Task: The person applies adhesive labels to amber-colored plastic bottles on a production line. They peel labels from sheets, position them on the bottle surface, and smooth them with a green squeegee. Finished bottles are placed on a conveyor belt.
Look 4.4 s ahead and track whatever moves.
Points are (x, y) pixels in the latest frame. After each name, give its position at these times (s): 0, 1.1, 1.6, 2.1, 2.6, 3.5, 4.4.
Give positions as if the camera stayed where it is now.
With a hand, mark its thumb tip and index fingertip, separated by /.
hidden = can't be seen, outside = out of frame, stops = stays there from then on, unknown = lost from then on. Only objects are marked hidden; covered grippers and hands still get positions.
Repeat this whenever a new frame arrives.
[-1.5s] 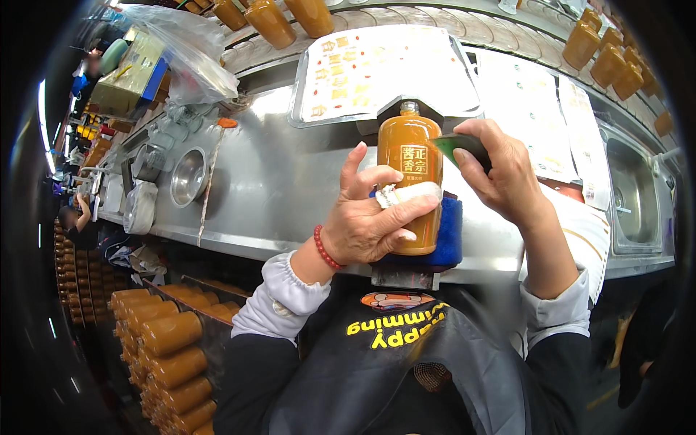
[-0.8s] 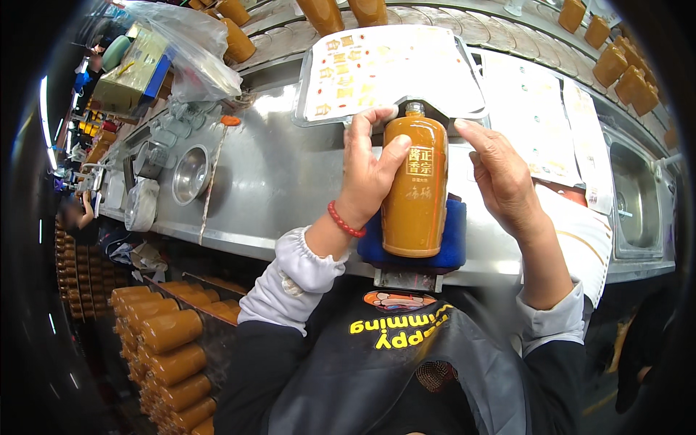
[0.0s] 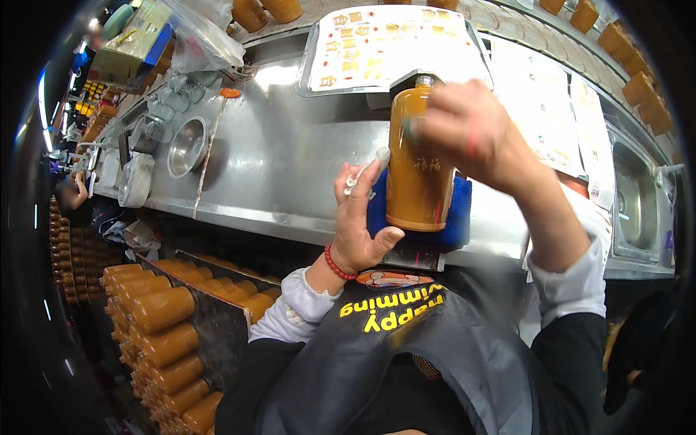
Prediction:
amber bottle with gold label: (421, 158) (439, 168) (447, 159) (194, 350) (197, 378) (198, 389) (198, 389)
green squeegee: (413, 128) (477, 133) (521, 157) (463, 145) (445, 145) (464, 143) hidden
small white cloth: (364, 174) (397, 92) (257, 265) (193, 370) (173, 409) (151, 402) (346, 111)
left hand: (409, 233)/(376, 164) (433, 119)/(434, 90) (446, 90)/(445, 102) (158, 366)/(161, 360) (166, 383)/(170, 391) (156, 370)/(143, 382) (369, 124)/(370, 112)
right hand: (429, 141)/(425, 131) (477, 135)/(476, 128) (524, 145)/(524, 144) (470, 129)/(458, 106) (452, 129)/(439, 111) (467, 125)/(449, 108) outside

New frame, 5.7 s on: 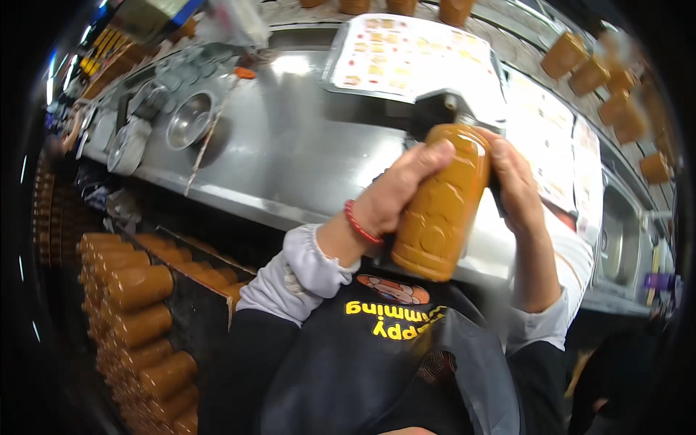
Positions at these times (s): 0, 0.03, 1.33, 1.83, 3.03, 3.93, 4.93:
unlabeled amber bottle: (442, 199) (442, 197) (444, 180) (439, 175) (438, 174) (440, 175) (446, 167)
left hand: (455, 143)/(470, 149) (448, 138)/(466, 149) (436, 241)/(418, 157) (422, 247)/(407, 156) (421, 242)/(408, 161) (422, 246)/(407, 166) (438, 231)/(412, 153)
right hand: (496, 137)/(474, 125) (490, 141)/(470, 130) (475, 189)/(477, 146) (462, 211)/(475, 165) (445, 69)/(424, 63) (502, 85)/(510, 90) (580, 146)/(587, 131)

